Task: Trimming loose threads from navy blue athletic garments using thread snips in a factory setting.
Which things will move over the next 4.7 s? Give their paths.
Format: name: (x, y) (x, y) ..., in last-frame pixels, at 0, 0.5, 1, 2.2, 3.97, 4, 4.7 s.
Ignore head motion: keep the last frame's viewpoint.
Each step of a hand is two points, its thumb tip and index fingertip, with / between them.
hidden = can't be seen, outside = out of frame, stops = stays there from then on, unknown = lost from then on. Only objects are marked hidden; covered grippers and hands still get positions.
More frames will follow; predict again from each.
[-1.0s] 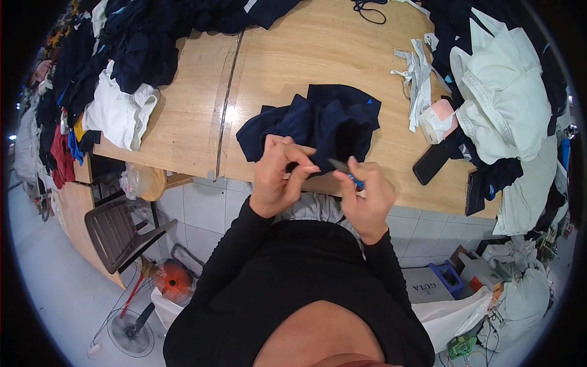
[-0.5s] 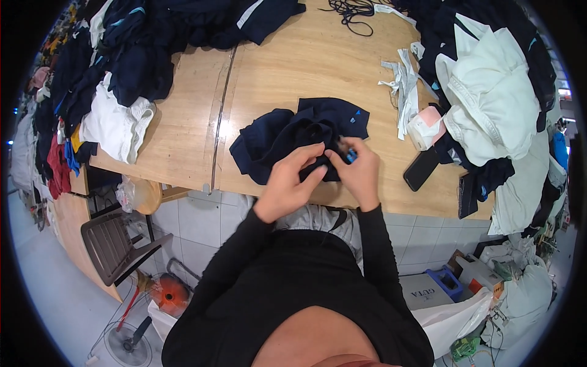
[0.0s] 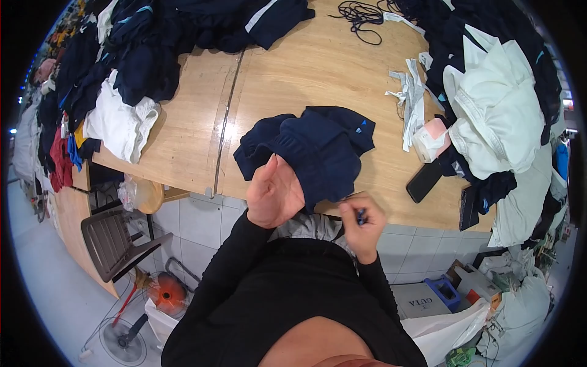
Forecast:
navy shorts with blue stripe: (307, 151) (292, 167) (270, 146) (290, 110) (290, 109) (292, 109) (309, 104)
blue-handled thread snips: (360, 217) (387, 197) (384, 181) (363, 190) (285, 179) (287, 179) (373, 170)
left hand: (270, 156)/(310, 131) (224, 183)/(247, 154) (190, 160)/(190, 157) (233, 167)/(224, 151) (224, 164)/(222, 151) (226, 163)/(224, 154) (268, 156)/(264, 156)
right hand: (339, 205)/(345, 206) (369, 181)/(369, 181) (368, 171)/(368, 171) (353, 180)/(348, 181) (284, 181)/(288, 172) (287, 181)/(291, 173) (361, 164)/(361, 154)

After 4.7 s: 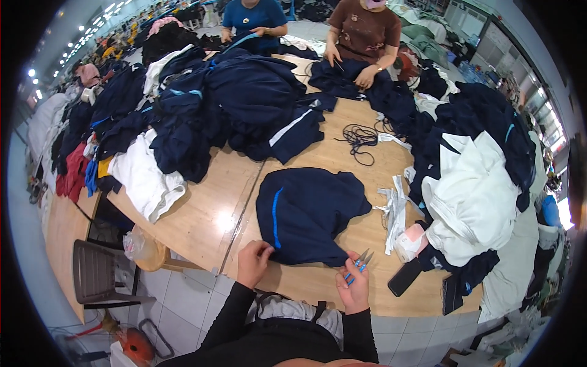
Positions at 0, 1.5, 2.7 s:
navy shorts with blue stripe: (309, 213) (312, 224) (313, 221)
blue-handled thread snips: (357, 267) (369, 273) (327, 281)
left hand: (270, 250)/(267, 250) (275, 256)/(289, 224) (306, 264)/(309, 248)
right hand: (347, 262)/(348, 254) (369, 269)/(365, 246) (312, 279)/(323, 274)

